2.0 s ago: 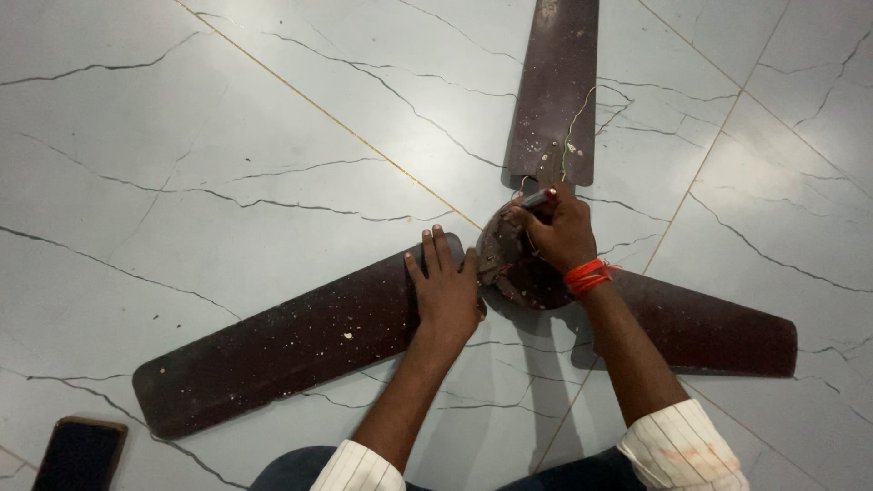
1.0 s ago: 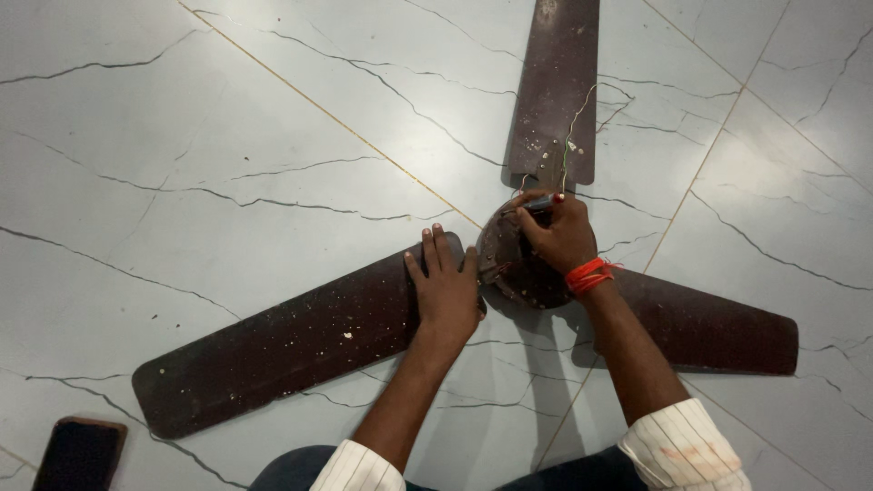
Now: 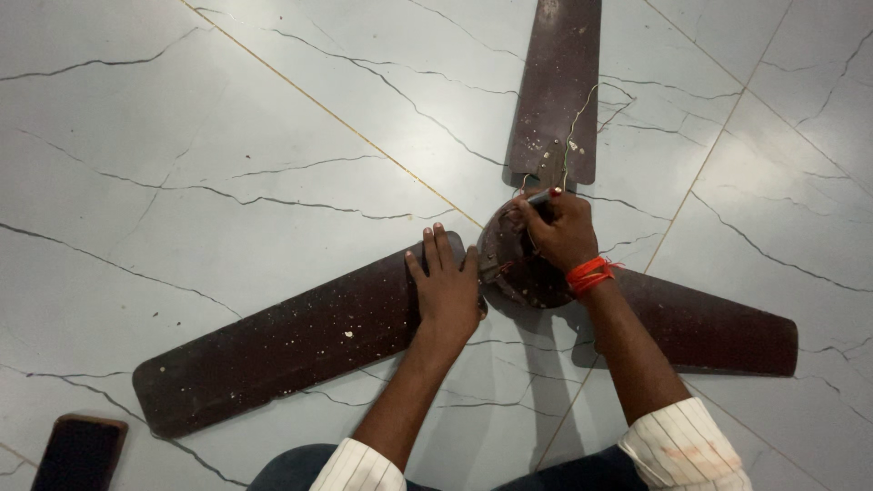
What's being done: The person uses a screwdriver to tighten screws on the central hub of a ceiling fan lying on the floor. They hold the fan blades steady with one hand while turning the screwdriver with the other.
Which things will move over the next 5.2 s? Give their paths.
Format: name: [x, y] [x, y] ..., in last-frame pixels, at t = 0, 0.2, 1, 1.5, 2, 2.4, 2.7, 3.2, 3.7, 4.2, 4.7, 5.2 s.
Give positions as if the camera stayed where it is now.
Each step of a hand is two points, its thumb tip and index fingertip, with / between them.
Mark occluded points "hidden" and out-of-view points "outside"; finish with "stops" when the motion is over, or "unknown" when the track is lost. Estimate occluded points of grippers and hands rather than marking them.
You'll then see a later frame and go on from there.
grey screwdriver with red cap: [537, 199] [533, 203] [538, 218] [634, 224] [618, 238] [624, 239] [619, 239] [617, 236] [575, 241] [608, 227] [636, 230] [619, 232]
left hand: [481, 311]/[468, 247] [481, 311]/[468, 247] [481, 311]/[469, 248] [488, 312]/[469, 253] [479, 299]/[453, 262] stops
right hand: [520, 203]/[521, 203] [515, 207]/[518, 203] [511, 212]/[517, 209] [624, 214]/[639, 215] [604, 240]/[629, 219] [605, 242]/[634, 215] [603, 243]/[631, 213] [609, 234]/[614, 236] [579, 240]/[581, 233] [597, 229]/[603, 224] [614, 225]/[630, 222] [595, 228]/[610, 230]

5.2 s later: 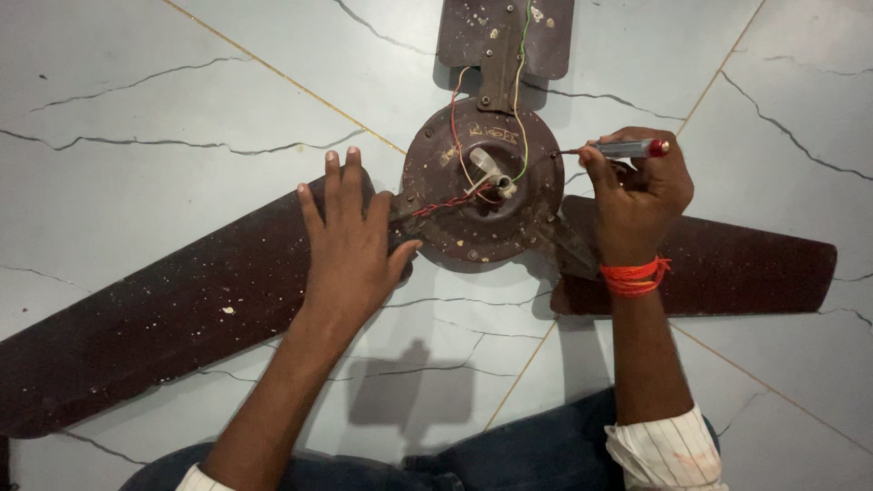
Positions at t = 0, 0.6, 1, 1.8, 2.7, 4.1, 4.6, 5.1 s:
grey screwdriver with red cap: [619, 149] [624, 157] [621, 160] [615, 150] [560, 162] [629, 124] [637, 145] [612, 154]
right hand: [582, 144]/[606, 146] [584, 146]/[615, 144] [581, 147]/[614, 145] [587, 154]/[595, 143] [563, 160]/[569, 159] [617, 143]/[627, 132] [602, 151]/[626, 123] [580, 154]/[623, 117]

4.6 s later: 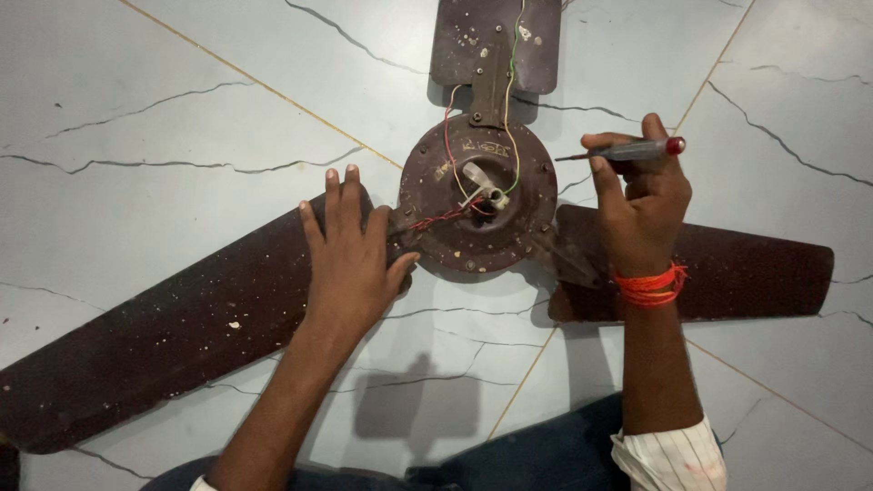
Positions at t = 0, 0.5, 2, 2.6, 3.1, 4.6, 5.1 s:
grey screwdriver with red cap: [628, 151] [604, 160] [609, 158] [602, 143] [609, 153] [599, 161] [594, 176]
right hand: [594, 158]/[616, 130] [573, 161]/[614, 124] [566, 162]/[587, 145] [564, 158]/[571, 150] [567, 165]/[681, 131] [610, 160]/[620, 181] [593, 165]/[610, 184]

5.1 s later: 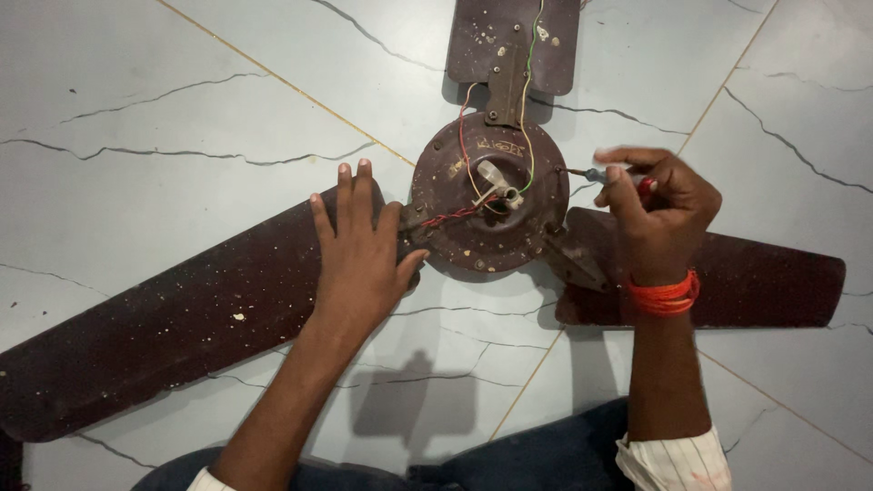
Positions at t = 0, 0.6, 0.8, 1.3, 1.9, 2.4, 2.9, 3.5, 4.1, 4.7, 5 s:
grey screwdriver with red cap: [611, 177] [618, 178] [610, 169] [605, 181] [642, 150] [629, 158] [622, 161] [611, 173] [619, 167] [616, 164] [608, 168]
right hand: [610, 166]/[627, 186] [596, 170]/[618, 166] [592, 167]/[603, 161] [583, 174]/[606, 193] [626, 151]/[640, 162] [606, 155]/[626, 171] [598, 160]/[618, 160] [580, 163]/[609, 166] [595, 161]/[617, 155] [589, 168]/[598, 158] [578, 163]/[597, 156]

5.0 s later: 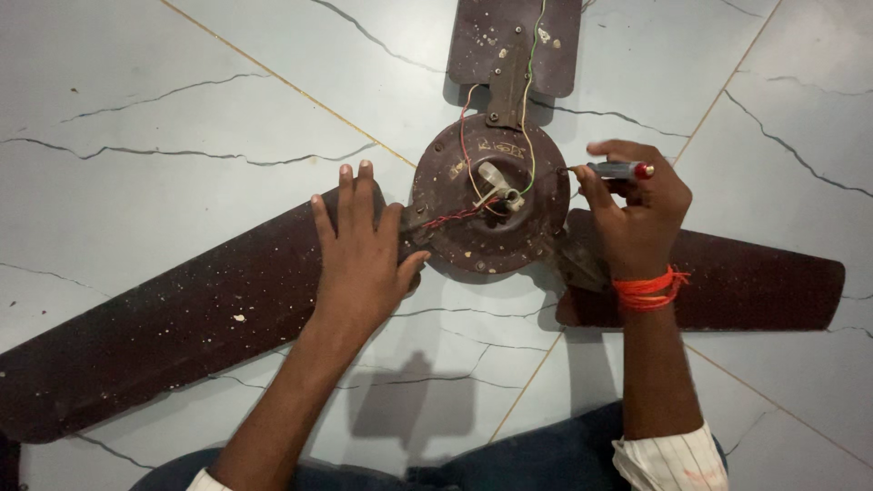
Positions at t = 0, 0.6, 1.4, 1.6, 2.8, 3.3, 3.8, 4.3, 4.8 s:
right hand: [581, 165]/[599, 157] [590, 168]/[599, 152] [575, 168]/[603, 171] [589, 164]/[603, 157] [577, 165]/[598, 162] [578, 166]/[597, 159] [594, 168]/[601, 152] [588, 162]/[602, 154] [584, 165]/[618, 159]

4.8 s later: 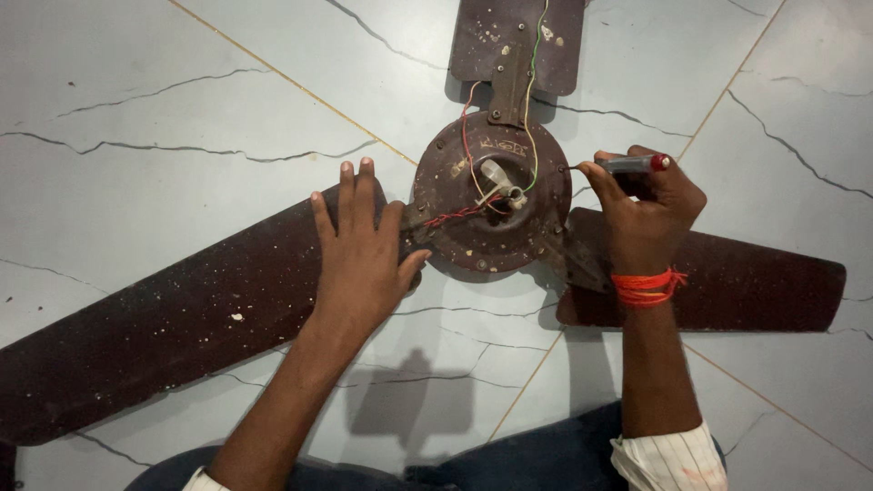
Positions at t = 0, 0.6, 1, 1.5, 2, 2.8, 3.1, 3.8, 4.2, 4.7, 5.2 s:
grey screwdriver with red cap: [622, 165] [646, 175] [575, 252] [546, 270] [541, 273] [526, 280] [520, 280] [521, 265] [483, 278] [514, 270] [512, 271]
left hand: [428, 258]/[394, 207] [428, 258]/[396, 206] [430, 260]/[399, 212] [433, 265]/[399, 220] [436, 262]/[401, 223] [434, 261]/[399, 223] [434, 259]/[399, 223] [431, 254]/[398, 222] [423, 249]/[397, 226] [429, 260]/[400, 215] [435, 261]/[407, 205]
right hand: [586, 162]/[620, 156] [608, 163]/[628, 155] [549, 252]/[564, 225] [530, 279]/[543, 230] [527, 279]/[540, 234] [501, 284]/[518, 254] [504, 284]/[511, 256] [499, 261]/[525, 250] [491, 286]/[486, 274] [493, 277]/[514, 253] [509, 277]/[516, 245]

